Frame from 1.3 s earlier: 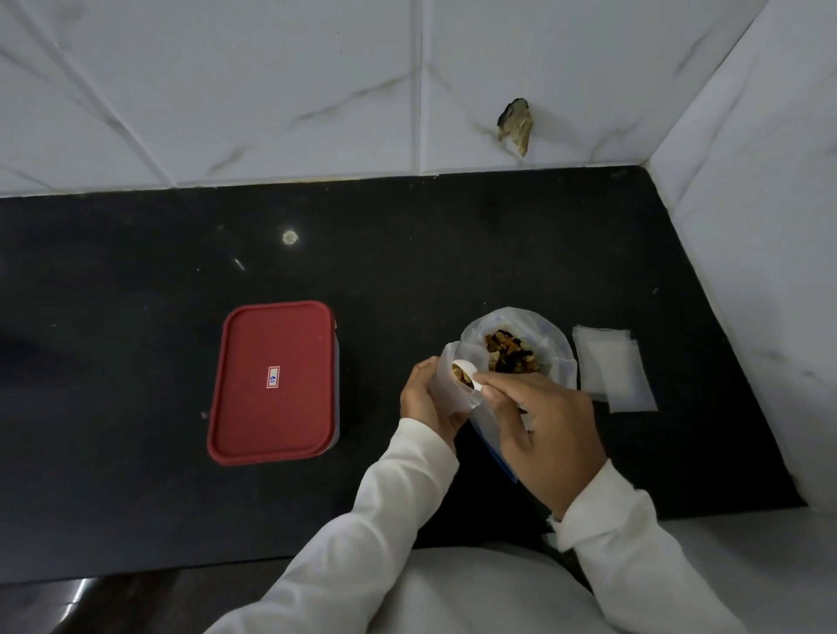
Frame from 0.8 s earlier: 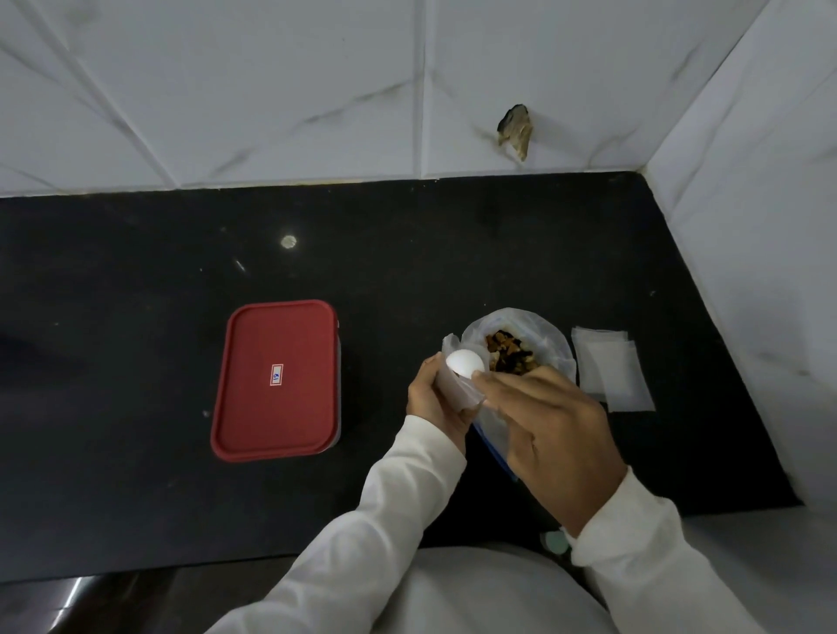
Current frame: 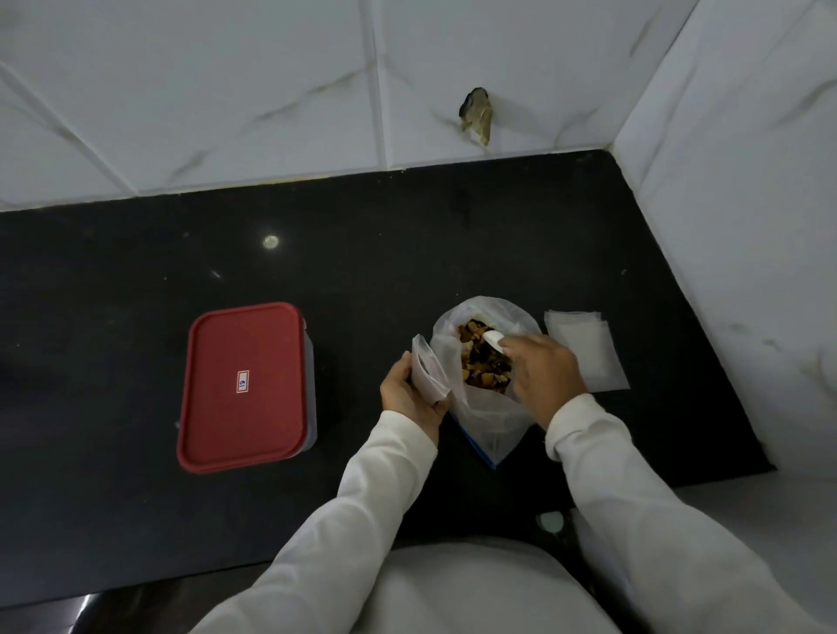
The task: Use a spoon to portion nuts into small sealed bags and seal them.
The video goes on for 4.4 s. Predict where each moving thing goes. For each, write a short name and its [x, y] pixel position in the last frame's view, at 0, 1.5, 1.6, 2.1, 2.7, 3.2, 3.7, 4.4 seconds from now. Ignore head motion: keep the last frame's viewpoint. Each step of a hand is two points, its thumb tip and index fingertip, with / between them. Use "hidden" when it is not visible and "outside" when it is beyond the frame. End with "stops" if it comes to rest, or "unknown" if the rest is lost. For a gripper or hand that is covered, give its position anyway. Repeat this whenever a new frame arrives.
white plastic measuring spoon: [498, 342] [491, 362] [495, 360] [459, 351] [445, 366] [445, 349] [502, 348] [484, 373]
left hand: [416, 354]/[430, 350] [416, 358]/[427, 351] [413, 356]/[424, 352] [414, 353]/[429, 346] [418, 349]/[430, 346] [421, 336]/[435, 336] [408, 358]/[417, 353] [416, 361]/[430, 355]
right hand: [515, 370]/[504, 353] [512, 362]/[498, 359] [518, 365]/[505, 359] [489, 351]/[473, 344] [462, 360]/[450, 355] [461, 396]/[464, 367] [521, 359]/[508, 350] [495, 369]/[483, 371]

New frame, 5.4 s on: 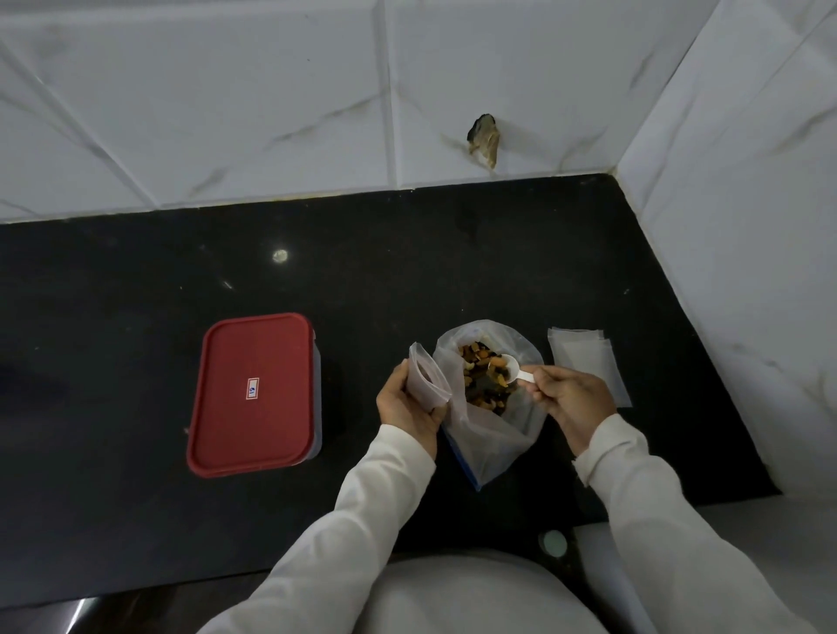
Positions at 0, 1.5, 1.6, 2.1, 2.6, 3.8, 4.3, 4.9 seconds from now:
white plastic measuring spoon: [513, 373] [451, 371] [449, 374] [442, 363] [437, 359] [496, 382] [486, 385] [469, 390]
small clear zip bag: [426, 379] [438, 385] [436, 386] [435, 376] [435, 372] [413, 377] [408, 365] [411, 356]
left hand: [412, 362]/[424, 357] [427, 360]/[440, 358] [428, 360]/[440, 359] [428, 350]/[447, 355] [430, 354]/[449, 356] [403, 363]/[413, 357] [388, 355]/[398, 350] [404, 334]/[407, 327]
right hand: [537, 382]/[522, 372] [471, 364]/[455, 361] [470, 362]/[453, 362] [470, 382]/[456, 373] [472, 376]/[460, 366] [498, 386]/[507, 375] [421, 375]/[429, 376] [426, 329]/[434, 299]

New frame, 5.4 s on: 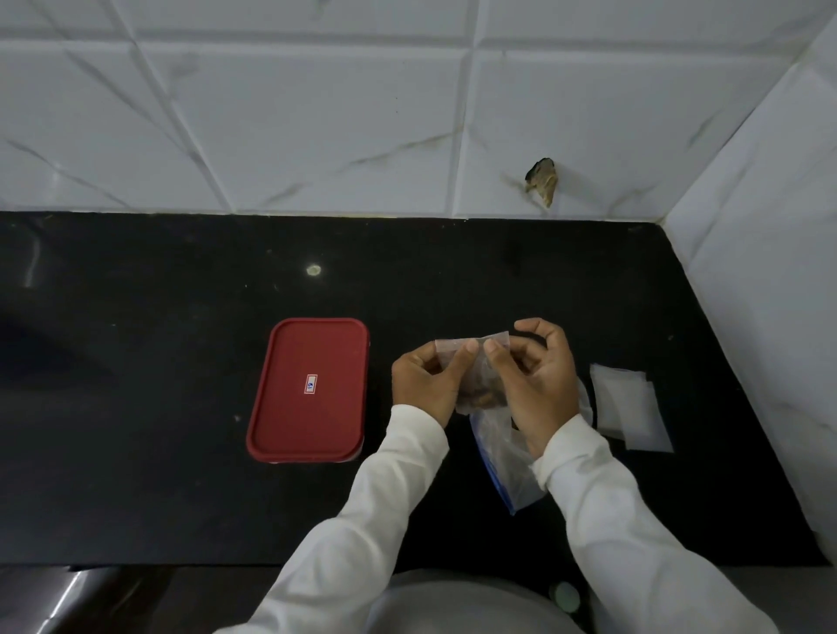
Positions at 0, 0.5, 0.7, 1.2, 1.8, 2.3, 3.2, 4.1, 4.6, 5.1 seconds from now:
small clear zip bag: [476, 374] [480, 374] [481, 370] [480, 373] [476, 369] [469, 336] [442, 327] stops
left hand: [473, 347]/[475, 348] [466, 345]/[477, 350] [458, 342]/[466, 344] [463, 342]/[467, 347] [470, 338]/[473, 345] [453, 328]/[461, 337] [423, 327]/[422, 323] [625, 357]/[624, 345] [674, 424]/[651, 401] [666, 423]/[650, 404]
right hand: [486, 346]/[513, 321] [501, 341]/[530, 338] [505, 340]/[518, 335] [507, 350]/[496, 351] [487, 333]/[483, 338] [478, 306]/[477, 318] [456, 330]/[453, 327] [632, 370]/[633, 362] [658, 422]/[673, 406] [659, 425]/[670, 410]

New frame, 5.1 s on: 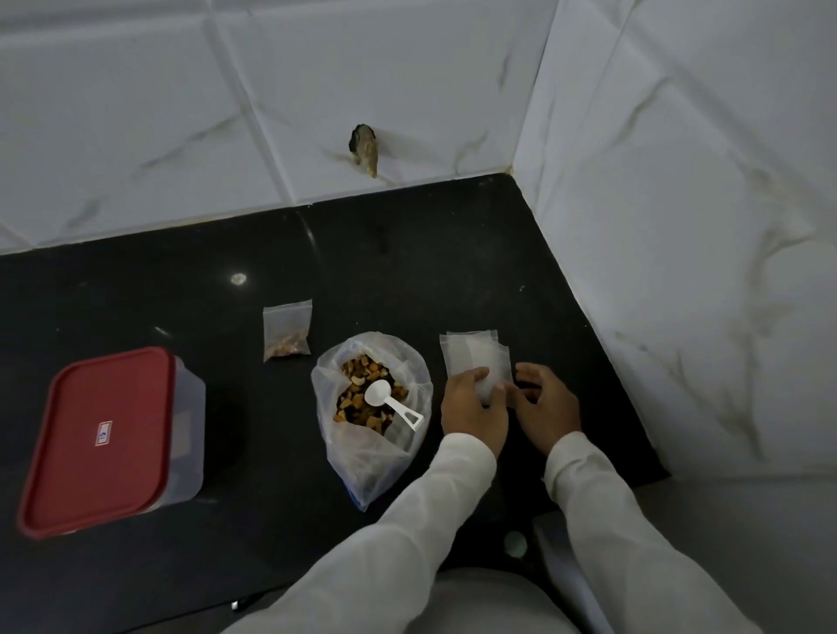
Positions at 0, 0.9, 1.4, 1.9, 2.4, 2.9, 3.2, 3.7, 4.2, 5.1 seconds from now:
small clear zip bag: [484, 366] [296, 409] [262, 399] [244, 417] [276, 405] [293, 399] [293, 386] [272, 413] [291, 403] [317, 422]
left hand: [499, 382]/[487, 365] [262, 406]/[272, 397] [252, 403]/[249, 409] [245, 417]/[244, 414] [253, 407]/[245, 406] [258, 396]/[250, 400] [224, 369]/[278, 361] [272, 377]/[300, 385] [285, 388]/[302, 384] [316, 398]/[328, 401]
right hand: [504, 382]/[517, 364] [322, 401]/[322, 394] [288, 434]/[297, 419] [242, 421]/[242, 413] [294, 401]/[301, 401] [304, 396]/[311, 355] [281, 366]/[277, 347] [246, 406]/[254, 374] [377, 402]/[388, 398] [386, 421]/[392, 440]

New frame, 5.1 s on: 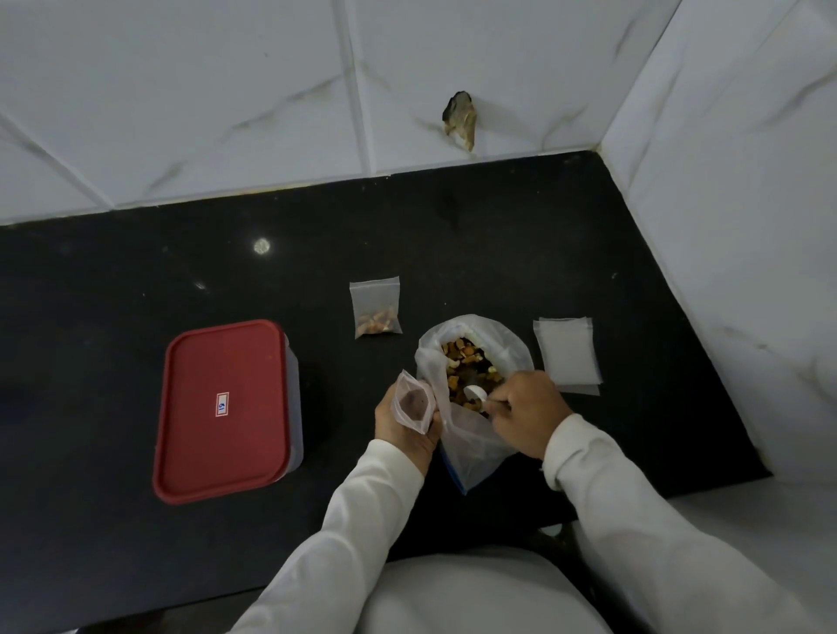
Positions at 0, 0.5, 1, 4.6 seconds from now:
white plastic measuring spoon: [480, 396] [478, 393] [483, 382] [492, 374]
right hand: [488, 406]/[496, 425] [483, 393]/[480, 385] [504, 387]/[496, 379] [521, 386]/[506, 374]

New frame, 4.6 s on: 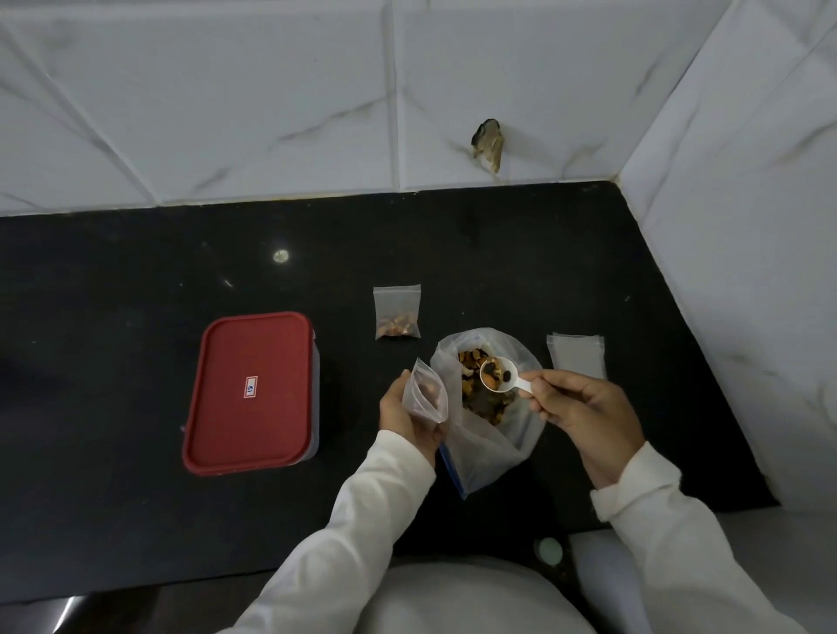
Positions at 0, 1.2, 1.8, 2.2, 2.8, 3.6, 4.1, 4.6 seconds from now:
white plastic measuring spoon: [507, 378] [451, 389] [508, 374] [499, 373] [482, 395] [500, 385] [459, 376] [434, 377]
small clear zip bag: hidden [436, 396] [430, 391] [428, 395] [429, 392] [423, 389] [432, 388] [429, 380]
right hand: [535, 389]/[522, 377] [474, 418]/[474, 409] [528, 388]/[522, 373] [508, 397]/[501, 372] [493, 397]/[481, 394] [522, 393]/[513, 383] [483, 378]/[471, 369] [455, 413]/[442, 399]

